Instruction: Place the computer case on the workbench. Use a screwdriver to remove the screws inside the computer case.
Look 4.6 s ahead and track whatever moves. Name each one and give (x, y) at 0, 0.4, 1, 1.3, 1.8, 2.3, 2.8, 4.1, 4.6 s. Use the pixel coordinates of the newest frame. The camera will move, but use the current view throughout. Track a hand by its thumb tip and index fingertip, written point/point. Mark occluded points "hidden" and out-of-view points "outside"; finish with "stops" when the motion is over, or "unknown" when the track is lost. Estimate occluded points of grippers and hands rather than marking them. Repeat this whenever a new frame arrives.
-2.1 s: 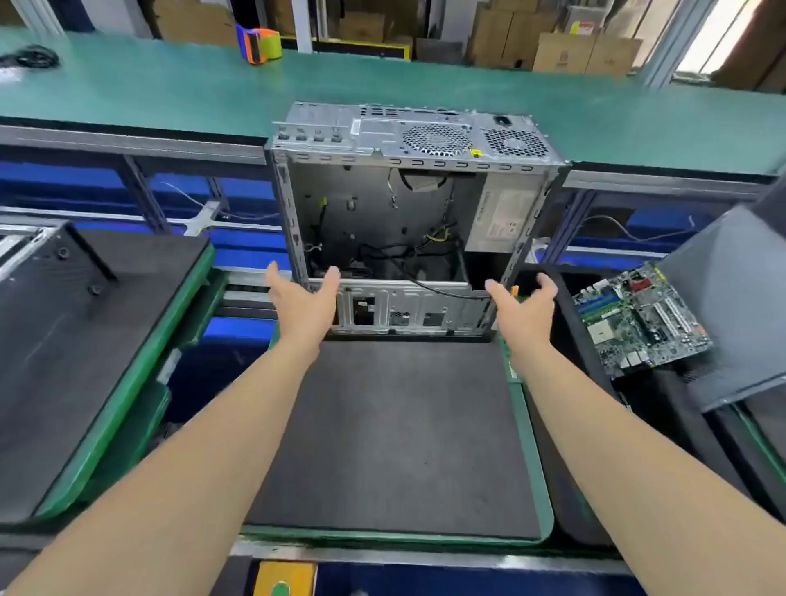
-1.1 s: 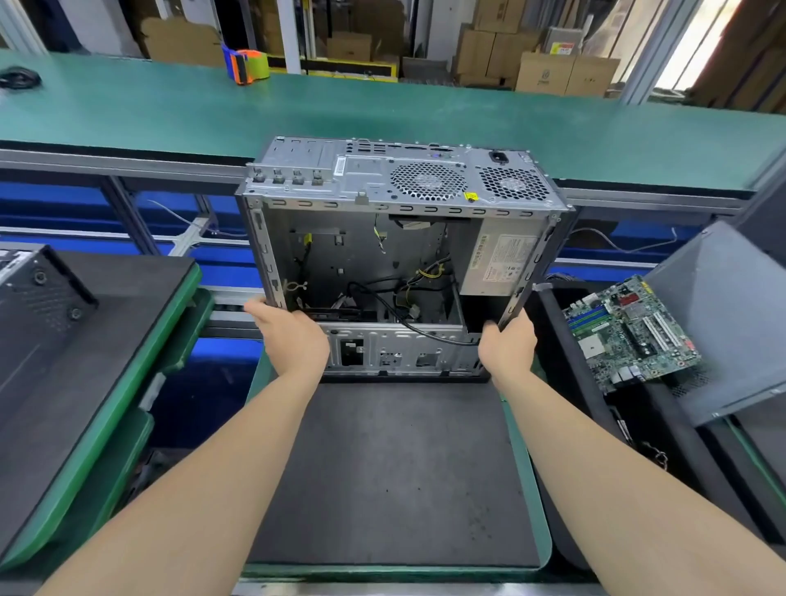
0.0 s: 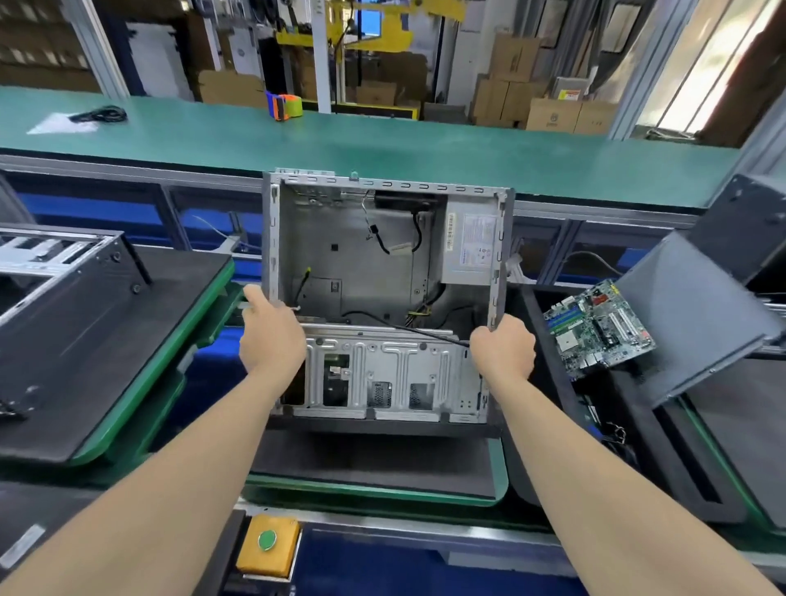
open black and silver computer case: (387, 307) (385, 294) (386, 300) (377, 335) (378, 348) (376, 356) stops
left hand: (269, 305)/(258, 303) (286, 288)/(278, 280) (297, 282)/(289, 278) (291, 304)/(285, 302) (290, 310)/(282, 309) (318, 335)/(288, 307) (303, 428)/(287, 384) outside (118, 523)/(151, 504)
right hand: (488, 332)/(489, 334) (481, 309)/(477, 314) (473, 306)/(468, 303) (465, 324)/(464, 325) (460, 330)/(468, 332) (425, 324)/(424, 310) (322, 421)/(312, 413) outside (124, 595)/(115, 564)

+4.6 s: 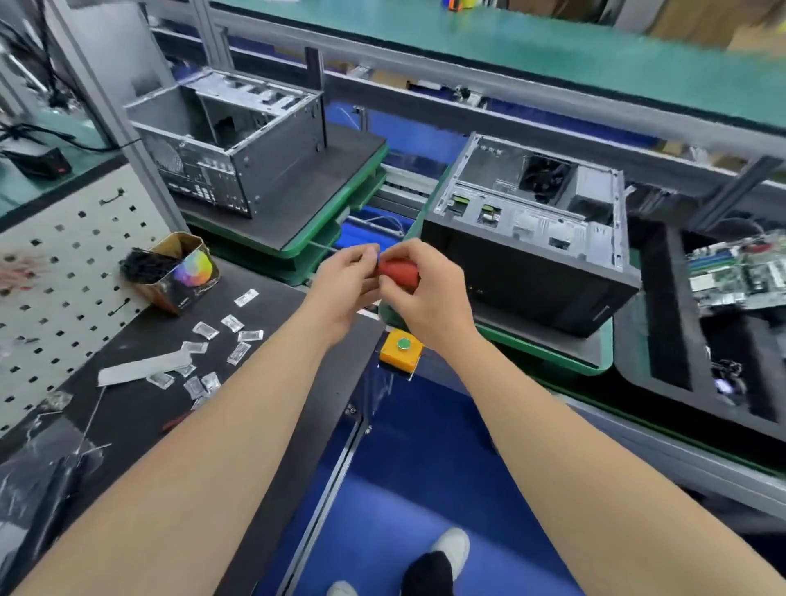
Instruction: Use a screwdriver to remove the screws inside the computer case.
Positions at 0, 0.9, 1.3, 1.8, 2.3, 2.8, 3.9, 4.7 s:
long screwdriver with thick red handle: (391, 272) (627, 60) (600, 34) (565, 37) (556, 38) (556, 46) (566, 41) (575, 42)
left hand: (374, 252)/(385, 254) (485, 202)/(536, 178) (486, 195)/(521, 180) (481, 190)/(518, 182) (481, 184)/(519, 182) (500, 177)/(507, 189) (512, 198)/(503, 210) (502, 199)/(507, 208)
right hand: (386, 283)/(385, 263) (578, 59)/(604, 18) (568, 39)/(593, 4) (546, 43)/(570, 10) (537, 39)/(570, 18) (560, 23)/(567, 25) outside/(566, 33) (595, 9)/(577, 28)

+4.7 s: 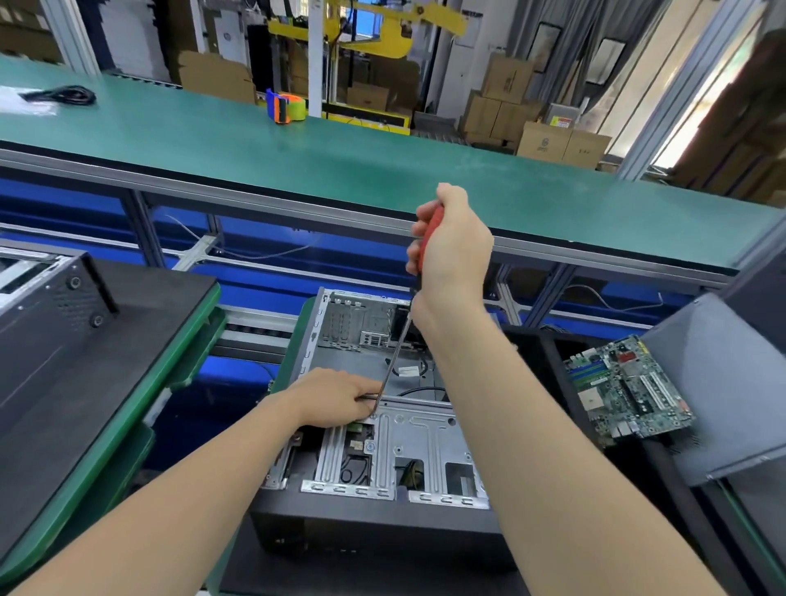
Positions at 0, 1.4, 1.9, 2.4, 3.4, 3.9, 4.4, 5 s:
long screwdriver with thick red handle: (422, 264) (401, 268) (401, 270) (378, 270) (399, 275) (395, 277) (406, 272) (407, 269)
left hand: (372, 403)/(381, 407) (369, 413)/(387, 388) (368, 408)/(386, 395) (390, 393)/(377, 411) (391, 394)/(363, 401) (394, 397)/(362, 408) (395, 398)/(360, 403) (394, 397)/(367, 402)
right hand: (436, 197)/(418, 223) (392, 187)/(394, 241) (386, 197)/(386, 229) (366, 199)/(366, 238) (399, 206)/(392, 237) (366, 208)/(375, 240) (415, 206)/(399, 240) (443, 174)/(395, 228)

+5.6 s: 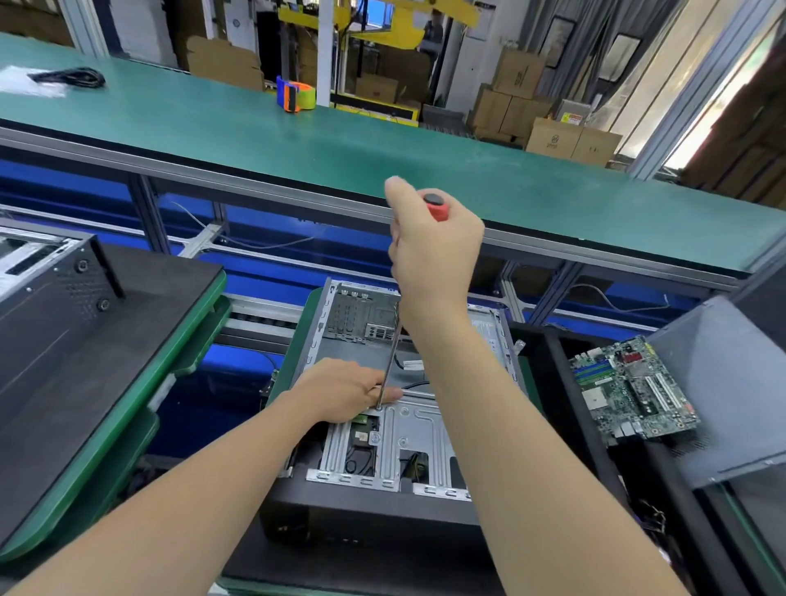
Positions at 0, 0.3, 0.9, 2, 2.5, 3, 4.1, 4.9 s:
long screwdriver with thick red handle: (418, 261) (426, 268) (441, 263) (437, 262) (428, 268) (431, 258) (434, 260) (443, 270)
right hand: (390, 193)/(406, 235) (396, 224)/(430, 239) (427, 195)/(435, 230) (418, 210)/(425, 229) (404, 238)/(426, 241) (419, 219)/(420, 218) (415, 218)/(421, 224) (412, 250)/(435, 255)

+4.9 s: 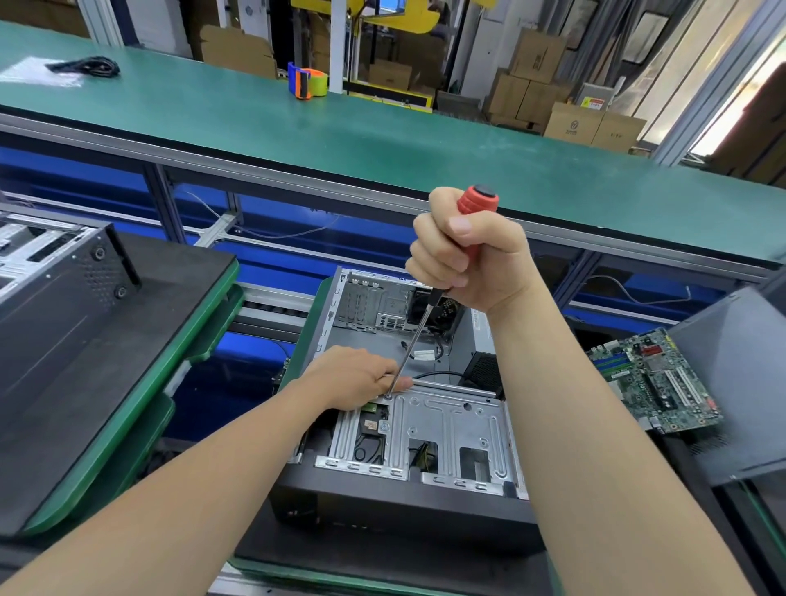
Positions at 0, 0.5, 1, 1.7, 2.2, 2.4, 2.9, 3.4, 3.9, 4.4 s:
long screwdriver with thick red handle: (454, 256) (427, 259) (428, 256) (441, 249) (452, 251) (431, 243) (439, 246) (443, 232) (452, 237) (580, 298)
left hand: (410, 380)/(380, 384) (410, 382)/(377, 385) (411, 381)/(377, 388) (410, 379)/(380, 384) (390, 373)/(398, 366) (383, 395)/(392, 385) (395, 396)/(387, 389) (395, 381)/(379, 380) (362, 332)/(362, 330) (471, 363)/(465, 352)
right hand: (422, 234)/(446, 240) (416, 204)/(433, 213) (401, 256)/(416, 218) (411, 174)/(431, 211) (429, 195)/(445, 211) (415, 183)/(426, 197) (416, 192)/(425, 200) (413, 180)/(431, 181) (460, 187)/(467, 219) (605, 292)/(605, 298)

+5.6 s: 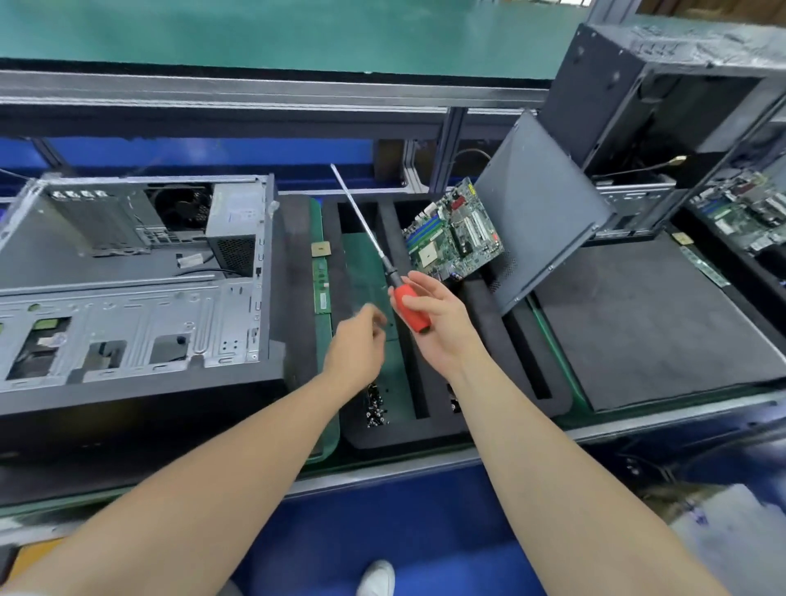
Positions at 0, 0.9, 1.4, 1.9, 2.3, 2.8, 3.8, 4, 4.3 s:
long screwdriver with thick red handle: (397, 285) outside outside outside outside outside outside outside outside
left hand: (379, 332)/(382, 323) outside/(33, 240) outside outside outside outside outside outside outside
right hand: (400, 304)/(406, 281) outside outside outside outside outside outside outside outside

